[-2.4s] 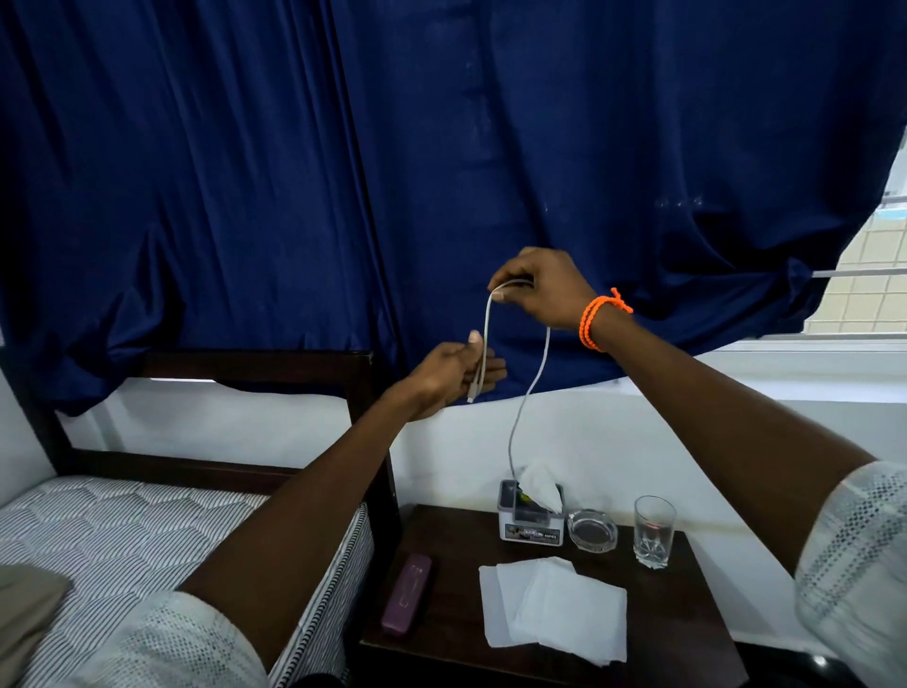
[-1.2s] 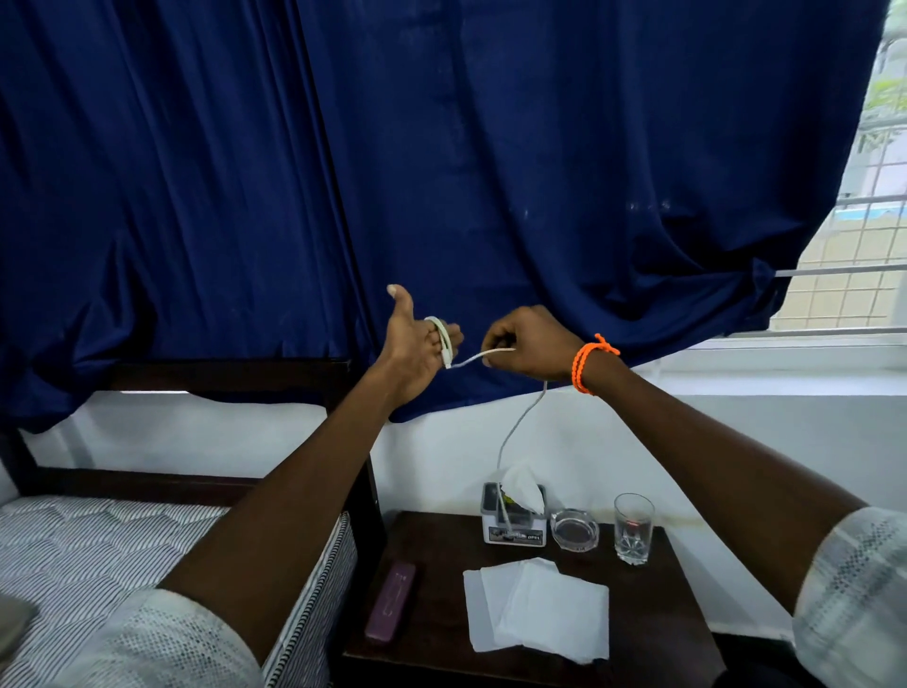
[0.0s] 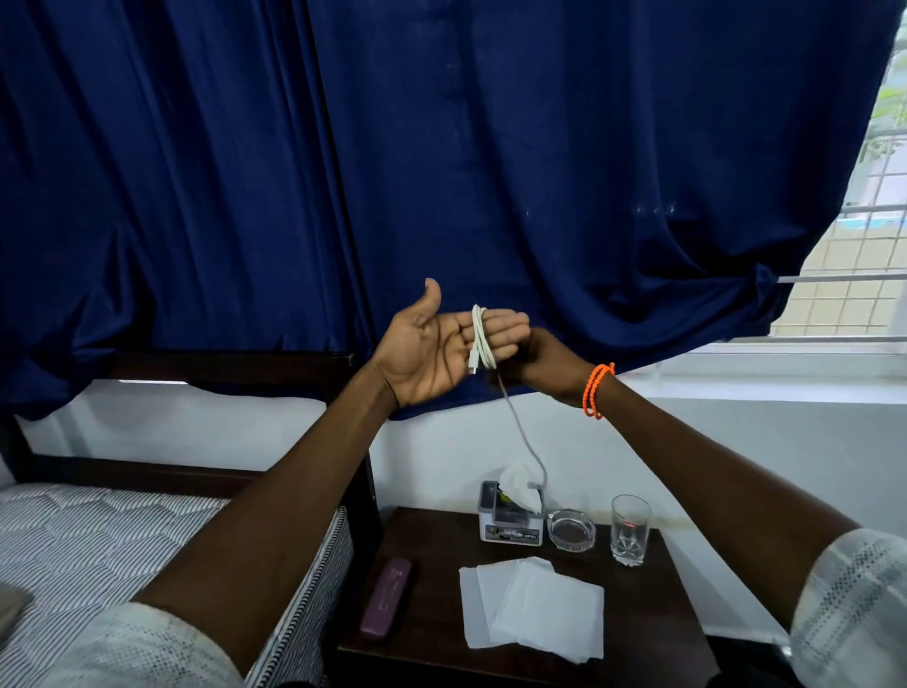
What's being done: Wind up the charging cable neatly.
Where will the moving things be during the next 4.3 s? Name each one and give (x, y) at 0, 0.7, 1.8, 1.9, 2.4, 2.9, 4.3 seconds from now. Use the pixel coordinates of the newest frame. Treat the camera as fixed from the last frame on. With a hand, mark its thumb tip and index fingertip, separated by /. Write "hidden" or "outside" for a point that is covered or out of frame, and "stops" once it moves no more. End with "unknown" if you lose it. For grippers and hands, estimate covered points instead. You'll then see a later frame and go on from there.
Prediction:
white charging cable: (482, 343) (465, 376) (465, 347) (461, 346) (445, 358) (464, 365) (473, 386)
left hand: (440, 277)/(516, 320) (461, 316)/(474, 373) (447, 310)/(478, 324) (440, 310)/(474, 322) (391, 328)/(447, 347) (455, 337)/(461, 348) (460, 374)/(466, 387)
right hand: (496, 370)/(490, 365) (491, 371)/(490, 374) (483, 339)/(470, 342) (478, 346)/(464, 343) (462, 351)/(456, 346) (471, 351)/(465, 346) (491, 359)/(486, 356)

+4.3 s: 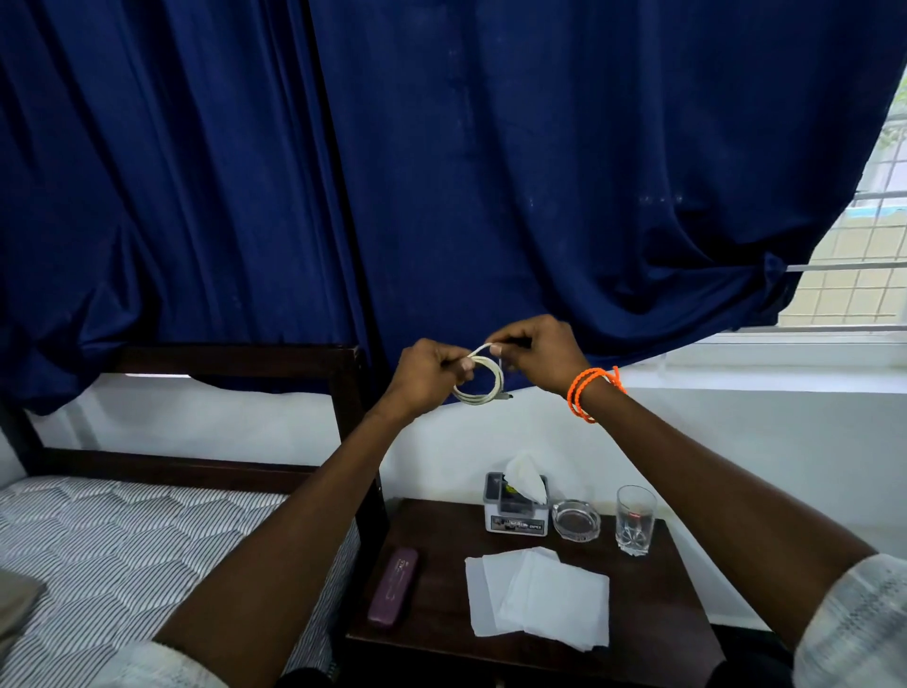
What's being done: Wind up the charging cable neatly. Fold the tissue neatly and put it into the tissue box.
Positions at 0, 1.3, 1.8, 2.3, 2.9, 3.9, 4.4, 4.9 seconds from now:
white charging cable: (479, 377) (469, 367) (473, 410) (467, 452) (447, 504) (440, 515) stops
left hand: (465, 365)/(471, 378) (451, 352)/(458, 360) (462, 391)/(469, 396) (446, 430)/(453, 447) (433, 497)/(433, 497) (427, 518)/(426, 515) (434, 509)/(438, 506) (503, 573)/(511, 580)
right hand: (497, 350)/(492, 347) (477, 387)/(481, 372) (479, 403)/(481, 389) (478, 450)/(490, 445) (457, 500)/(463, 497) (452, 513)/(450, 512) (462, 525)/(463, 517) (573, 580)/(579, 573)

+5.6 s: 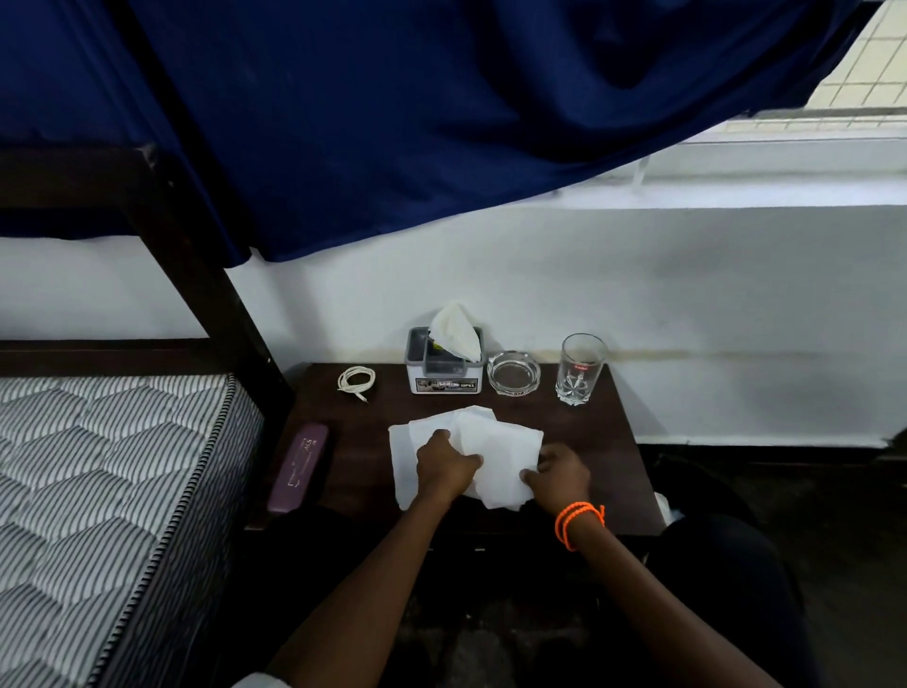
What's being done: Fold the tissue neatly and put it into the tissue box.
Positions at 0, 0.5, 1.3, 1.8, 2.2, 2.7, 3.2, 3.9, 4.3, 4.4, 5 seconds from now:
left hand: (482, 457)/(452, 441) (476, 443)/(478, 437) (459, 456)/(444, 440) (444, 453)/(442, 438) (445, 449)/(449, 443) (469, 452)/(443, 433) (461, 446)/(457, 451) (455, 450)/(442, 434) (470, 455)/(439, 419) (472, 451)/(434, 418) (459, 450)/(453, 452)
right hand: (521, 479)/(535, 465) (523, 451)/(530, 455) (522, 450)/(530, 465) (521, 451)/(521, 449) (517, 458)/(519, 464) (511, 461)/(530, 471) (511, 455)/(529, 469) (511, 454)/(515, 450) (510, 454)/(516, 454) (510, 455)/(513, 455) (502, 458)/(507, 455)

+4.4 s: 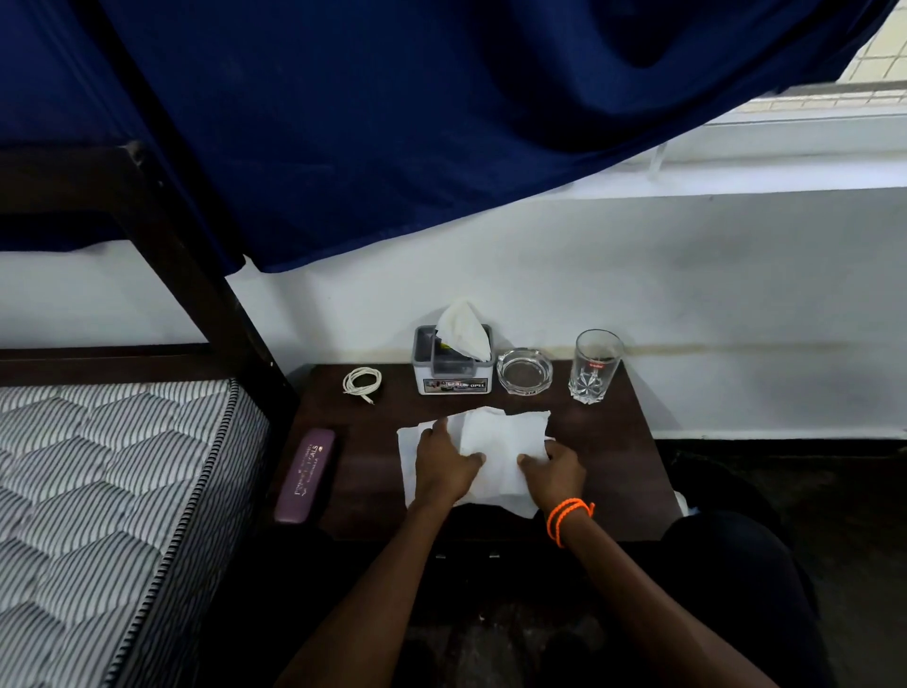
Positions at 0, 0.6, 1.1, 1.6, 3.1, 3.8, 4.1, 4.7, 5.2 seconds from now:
stack of white tissues: (500, 455) (498, 455) (498, 420) (469, 448) (476, 442) (451, 452) (445, 456) (445, 457) (454, 439)
left hand: (483, 455)/(444, 421) (470, 454)/(464, 456) (459, 428)/(457, 426) (417, 436)/(414, 453) (450, 448)/(451, 445) (417, 457)/(416, 451) (414, 452)/(412, 455) (422, 448)/(412, 464) (414, 437)/(409, 456)
right hand: (523, 458)/(527, 458) (516, 461)/(521, 458) (520, 422)/(516, 426) (502, 445)/(504, 441) (497, 429)/(506, 432) (482, 450)/(489, 456) (472, 453)/(477, 455) (473, 454)/(478, 453) (476, 426)/(490, 419)

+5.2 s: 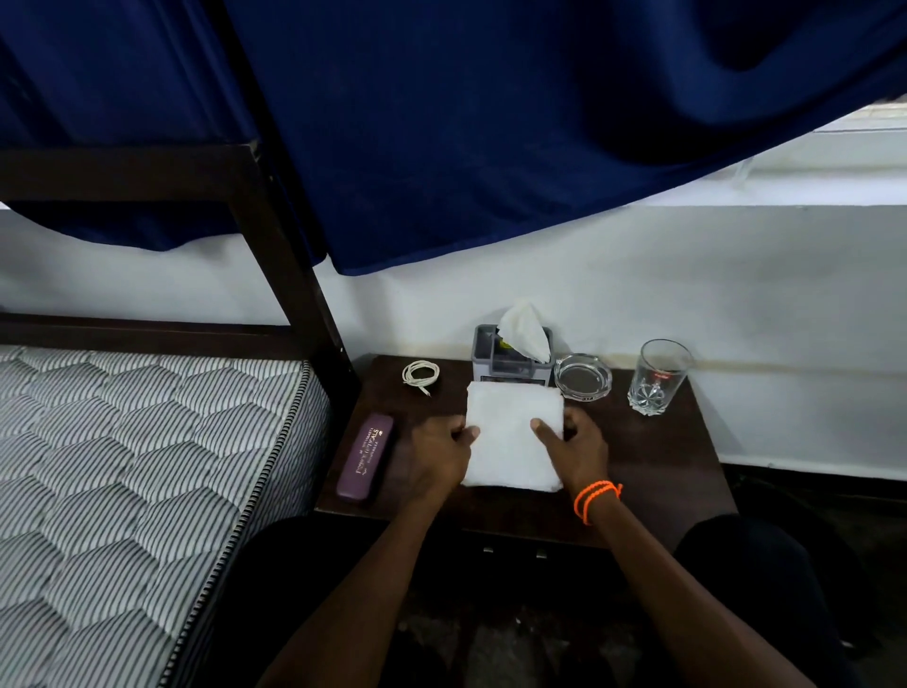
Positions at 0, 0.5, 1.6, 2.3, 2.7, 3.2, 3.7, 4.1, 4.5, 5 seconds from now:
stack of white tissues: (512, 436) (509, 411) (513, 416) (502, 415) (511, 421) (511, 422) (494, 317) (480, 297) (483, 310) (481, 326)
left hand: (473, 429)/(467, 447) (472, 422)/(475, 419) (498, 439)/(485, 428) (495, 438)/(479, 431) (485, 456)/(471, 432) (486, 433)/(472, 436) (486, 337)/(479, 356) (473, 310)/(471, 319) (475, 323)/(476, 331) (477, 321)/(466, 316)
right hand: (534, 425)/(547, 419) (534, 415)/(536, 399) (522, 434)/(531, 413) (518, 436)/(524, 429) (518, 451)/(532, 417) (531, 447)/(535, 434) (495, 337)/(511, 333) (487, 313)/(494, 303) (482, 330)/(494, 320) (492, 337)/(505, 322)

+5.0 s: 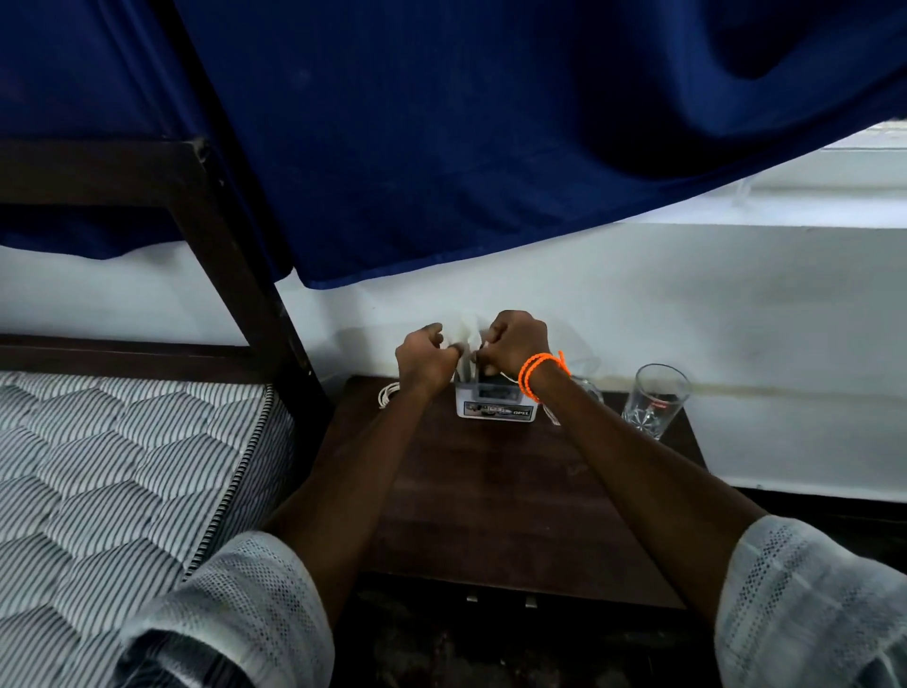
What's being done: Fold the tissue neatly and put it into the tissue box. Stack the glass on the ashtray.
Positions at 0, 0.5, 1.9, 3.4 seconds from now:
clear drinking glass: (655, 401) (655, 401) (651, 389) (581, 380)
left hand: (461, 344)/(449, 338) (520, 373)/(513, 363) (641, 404)/(633, 388) (567, 390)/(554, 381)
right hand: (477, 361)/(491, 346) (555, 396)/(566, 385) (646, 409)/(669, 375) (574, 396)/(596, 370)

